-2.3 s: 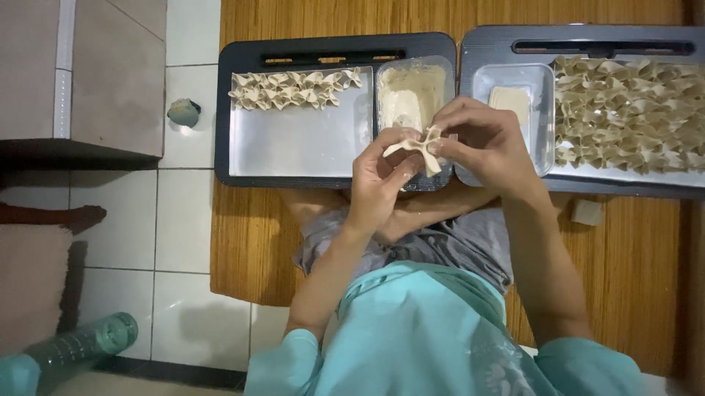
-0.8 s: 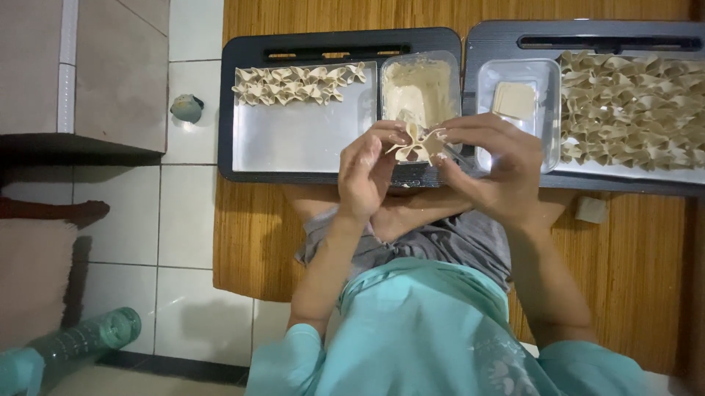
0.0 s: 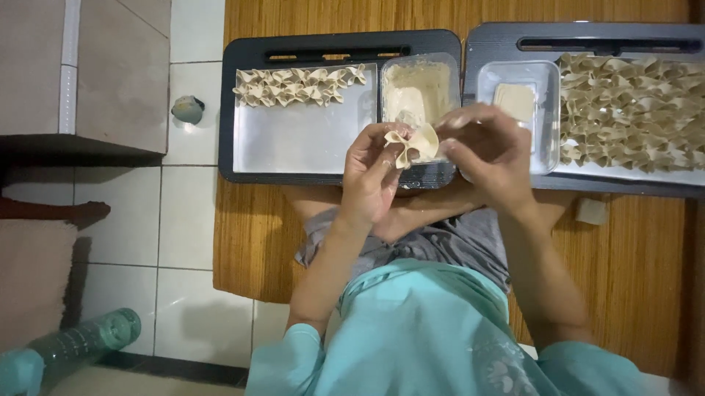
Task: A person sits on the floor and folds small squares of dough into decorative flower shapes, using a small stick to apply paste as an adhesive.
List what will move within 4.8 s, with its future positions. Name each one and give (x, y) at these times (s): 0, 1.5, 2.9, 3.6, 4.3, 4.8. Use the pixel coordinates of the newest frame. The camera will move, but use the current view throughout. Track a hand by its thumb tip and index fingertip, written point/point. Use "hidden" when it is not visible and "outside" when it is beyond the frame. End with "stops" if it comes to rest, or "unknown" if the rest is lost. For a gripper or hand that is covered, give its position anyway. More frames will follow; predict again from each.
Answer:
folded dough flower: (414, 145) (420, 156) (422, 155) (429, 159) (413, 145) (418, 154)
left hand: (399, 146)/(396, 132) (411, 162)/(395, 145) (415, 155)/(387, 149) (426, 161)/(401, 147) (412, 154)/(385, 146) (414, 156)/(384, 141)
right hand: (444, 144)/(450, 125) (427, 156)/(429, 149) (423, 179)/(439, 155) (436, 156)/(436, 149) (419, 162)/(427, 142) (428, 156)/(424, 146)

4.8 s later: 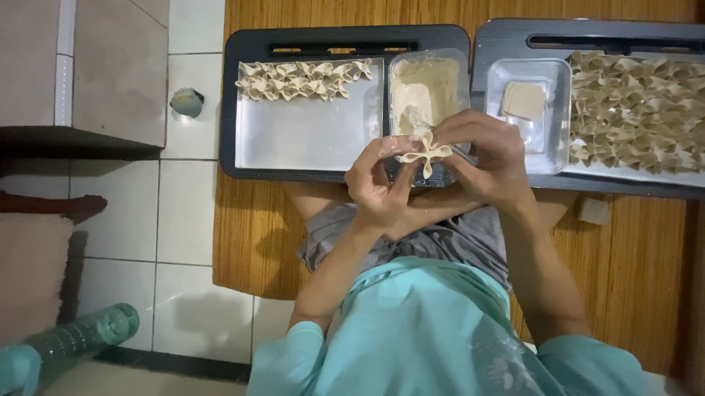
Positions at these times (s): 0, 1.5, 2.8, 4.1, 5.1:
folded dough flower: (426, 153) (414, 151) (354, 97) (352, 83) (341, 87)
left hand: (422, 155)/(393, 139) (407, 153)/(379, 142) (344, 128)/(338, 105) (349, 117)/(325, 96) (353, 124)/(341, 101)
right hand: (436, 154)/(432, 144) (428, 150)/(435, 129) (362, 90)/(358, 85) (363, 73)/(360, 69) (516, 107)/(526, 67)

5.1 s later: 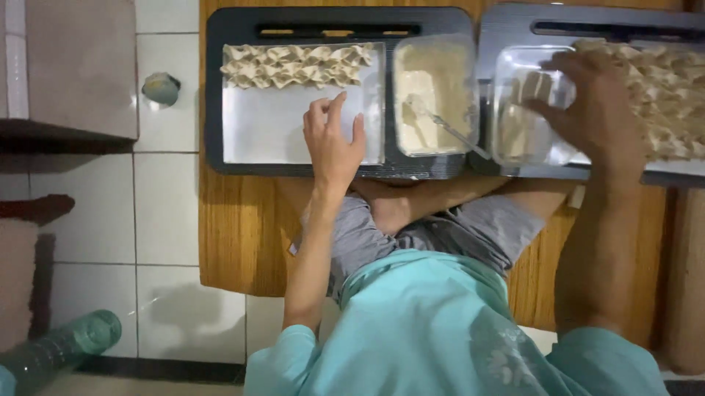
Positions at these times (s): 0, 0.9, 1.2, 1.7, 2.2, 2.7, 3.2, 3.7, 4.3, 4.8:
square dough sheet: (534, 90) (522, 93) (518, 94) (520, 100) (525, 101) (504, 120) (419, 136) (397, 140) (392, 138) (369, 131)
left hand: (360, 119)/(347, 94) (416, 144)/(415, 124) (501, 148)/(508, 119) (517, 143)/(515, 113) (519, 141)/(519, 113) (504, 141)/(502, 107) (420, 151)/(412, 133) (392, 151)/(387, 138) (384, 142)/(386, 133) (362, 140)/(361, 123)
right hand: (529, 103)/(542, 62) (551, 90)/(536, 68) (543, 86)/(539, 74) (547, 83)/(545, 75) (555, 78)/(560, 78) (542, 123)/(540, 115) (435, 134)/(434, 136) (410, 119)/(408, 129) (405, 125)/(405, 128) (435, 116)/(448, 94)

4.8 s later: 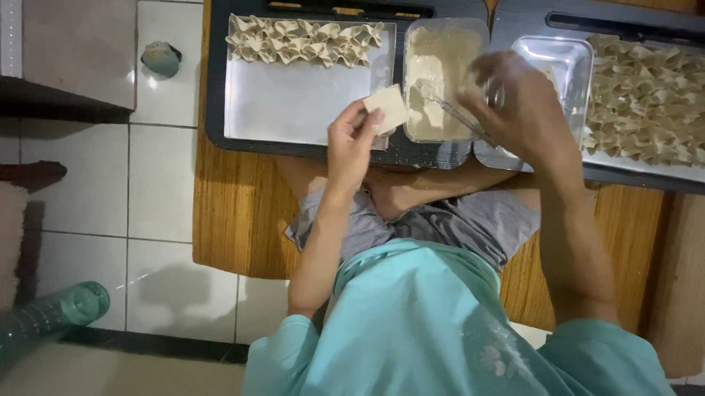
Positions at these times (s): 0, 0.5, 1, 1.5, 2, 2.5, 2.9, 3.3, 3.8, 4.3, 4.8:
square dough sheet: (387, 109) (395, 117) (396, 122) (397, 124) (398, 125) (403, 118) (416, 109) (410, 112) (407, 115) (414, 116) (428, 114)
paste-covered metal fork: (452, 110) (444, 89) (465, 43) (461, 61) (467, 83) (522, 55) (479, 101) (480, 98) (520, 51) (460, 100) hidden
left hand: (381, 115)/(382, 98) (390, 130)/(388, 106) (397, 137)/(393, 109) (397, 141)/(394, 111) (397, 140)/(395, 111) (392, 128)/(395, 99) (397, 115)/(408, 92) (393, 119)/(402, 99) (389, 121)/(397, 99) (399, 138)/(401, 98) (427, 139)/(403, 100)
right hand: (461, 94)/(475, 72) (471, 89)/(466, 92) (516, 24)/(493, 8) (497, 55)/(493, 48) (517, 56)/(505, 64) (609, 46)/(591, 40) (543, 88)/(534, 88) (553, 74)/(547, 84) (591, 57)/(586, 57) (494, 103)/(494, 85) (442, 122)/(445, 109)

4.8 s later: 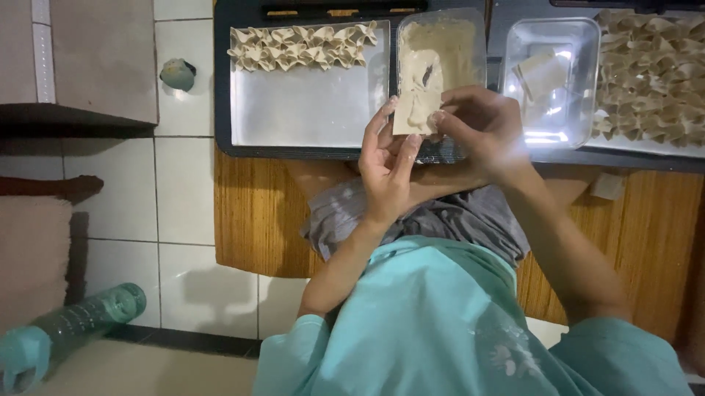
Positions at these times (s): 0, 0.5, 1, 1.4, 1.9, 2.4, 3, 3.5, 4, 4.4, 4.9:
square dough sheet: (416, 113) (429, 124) (431, 128) (426, 124) (428, 119) (424, 112) (425, 120) (432, 119) (435, 117) (439, 103) (433, 103)
left hand: (417, 139)/(389, 100) (432, 152)/(405, 112) (436, 142)/(406, 105) (433, 135)/(402, 102) (431, 128)/(400, 95) (425, 121)/(396, 95) (430, 125)/(397, 98) (433, 125)/(397, 96) (444, 131)/(422, 105) (442, 129)/(435, 114) (427, 123)/(415, 98)
right hand: (432, 120)/(435, 106) (444, 132)/(443, 106) (452, 135)/(442, 125) (435, 135)/(442, 106) (437, 127)/(447, 107) (437, 121)/(452, 101) (441, 127)/(448, 113) (444, 128)/(453, 108) (445, 106)/(462, 90) (438, 117)/(452, 99) (432, 124)/(445, 93)

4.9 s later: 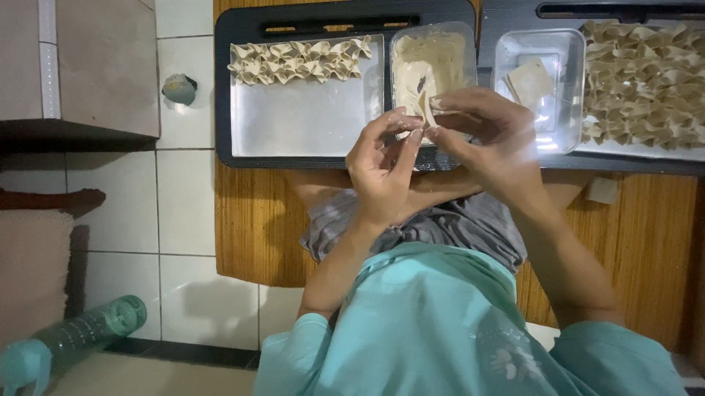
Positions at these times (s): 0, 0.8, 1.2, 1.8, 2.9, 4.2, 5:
square dough sheet: (424, 113) (417, 118) (410, 121) (419, 118) (418, 124) (433, 146) (437, 151)
left hand: (419, 132)/(406, 109) (440, 149)/(393, 91) (428, 141)/(386, 107) (426, 135)/(384, 95) (423, 129)/(386, 102) (429, 149)/(395, 110) (427, 157)/(398, 127)
right hand: (425, 133)/(436, 103) (438, 124)/(444, 94) (435, 131)/(439, 101) (431, 127)/(441, 99) (441, 122)/(444, 119) (436, 157)/(443, 142) (438, 162)/(447, 147)

